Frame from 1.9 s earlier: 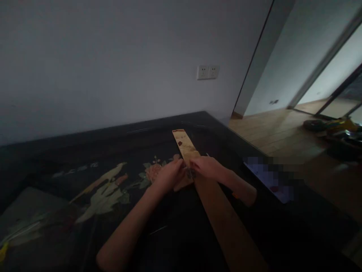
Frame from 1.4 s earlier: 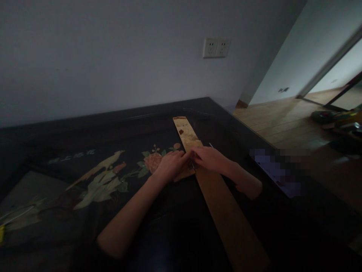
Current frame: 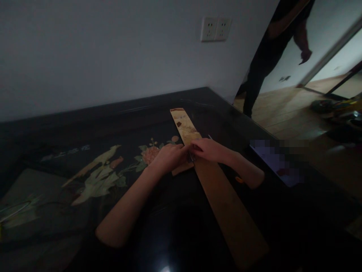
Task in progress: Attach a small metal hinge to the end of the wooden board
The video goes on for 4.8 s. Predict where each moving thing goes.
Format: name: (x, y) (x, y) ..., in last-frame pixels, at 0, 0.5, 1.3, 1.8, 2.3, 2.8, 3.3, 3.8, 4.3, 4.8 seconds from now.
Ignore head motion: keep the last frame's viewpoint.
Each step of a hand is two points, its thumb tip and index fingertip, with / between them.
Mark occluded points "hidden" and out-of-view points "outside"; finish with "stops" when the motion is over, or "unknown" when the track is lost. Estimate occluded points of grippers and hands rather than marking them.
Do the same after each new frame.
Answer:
left hand: (185, 156)/(186, 152) (187, 153)/(183, 154) (186, 154)/(188, 149) (187, 150)/(184, 153) (181, 138)/(180, 142) (178, 141)/(179, 141) (192, 164)/(187, 161) (192, 163)/(192, 158) (191, 163)/(190, 159) (192, 161)/(188, 160)

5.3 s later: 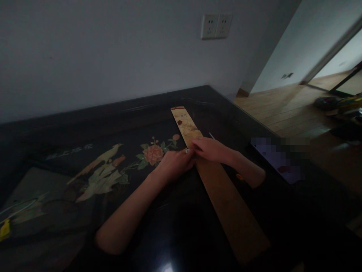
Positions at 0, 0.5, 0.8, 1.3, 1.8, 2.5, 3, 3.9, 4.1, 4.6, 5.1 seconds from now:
left hand: (193, 160)/(191, 156) (193, 161)/(191, 156) (192, 160)/(189, 156) (191, 157)/(189, 157) (191, 155)/(188, 159) (182, 141)/(183, 148) (86, 184)/(90, 181) (91, 186)/(95, 180) (88, 186)/(93, 180) (183, 161)/(184, 149) (193, 159)/(190, 149)

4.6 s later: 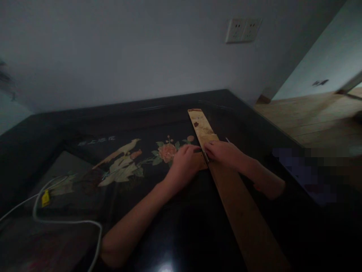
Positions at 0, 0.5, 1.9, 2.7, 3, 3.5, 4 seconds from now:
left hand: (198, 162)/(201, 151) (208, 162)/(206, 152) stops

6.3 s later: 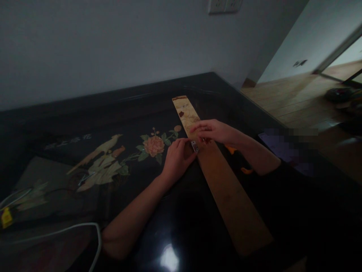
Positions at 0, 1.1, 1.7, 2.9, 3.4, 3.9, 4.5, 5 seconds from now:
small metal hinge: (195, 147) (193, 148) (193, 148) (192, 146) (189, 145) (191, 145) (183, 141) (106, 172)
left hand: (194, 153)/(192, 142) (193, 154)/(192, 142) (193, 153)/(193, 144) (193, 150)/(192, 141) (190, 149)/(190, 139) (192, 151)/(191, 139) (187, 144)/(183, 137) (107, 178)/(104, 168)
right hand: (195, 134)/(189, 134) (195, 150)/(196, 150) (194, 149)/(194, 147) (193, 141)/(195, 143) (192, 143)/(191, 143) (195, 136)/(199, 141) (194, 130)/(191, 134) (193, 142)/(189, 145)

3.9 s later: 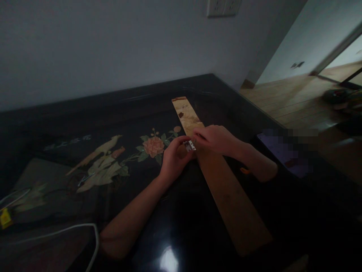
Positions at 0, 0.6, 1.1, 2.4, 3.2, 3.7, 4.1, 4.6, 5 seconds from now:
small metal hinge: (191, 146) (182, 142) (106, 173) (89, 193) (82, 191) (80, 192) (83, 189) (88, 188) (92, 191)
left hand: (191, 152)/(190, 140) (186, 144)/(183, 137) (107, 178)/(104, 169) (91, 197)/(93, 189) (87, 196)/(88, 187) (82, 196)/(87, 187) (86, 194)/(85, 184) (89, 194)/(85, 184) (92, 197)/(83, 189)
right hand: (194, 136)/(198, 141) (193, 130)/(191, 134) (193, 142)/(188, 145) (111, 174)/(101, 180) (79, 184)/(81, 182) (112, 158)/(107, 157) (205, 148)/(202, 142) (205, 159)/(203, 146) (199, 160)/(197, 147)

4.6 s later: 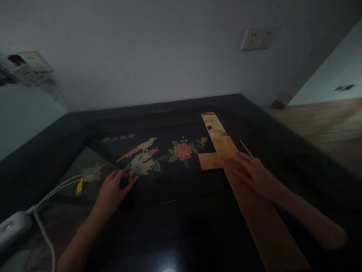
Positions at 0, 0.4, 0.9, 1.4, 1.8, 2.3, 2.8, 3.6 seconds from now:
small metal hinge: (133, 175) (134, 178) (136, 181) (133, 180) (133, 177) (139, 173) (141, 178) (140, 181)
left hand: (134, 179)/(131, 171) (135, 182)/(128, 175) (137, 186)/(131, 179) (138, 185)/(139, 177) (138, 181)/(136, 176) (133, 175)/(132, 173) (139, 181)/(137, 178) (139, 183)/(137, 185)
right hand: (234, 170)/(231, 158) (227, 169)/(225, 158) stops

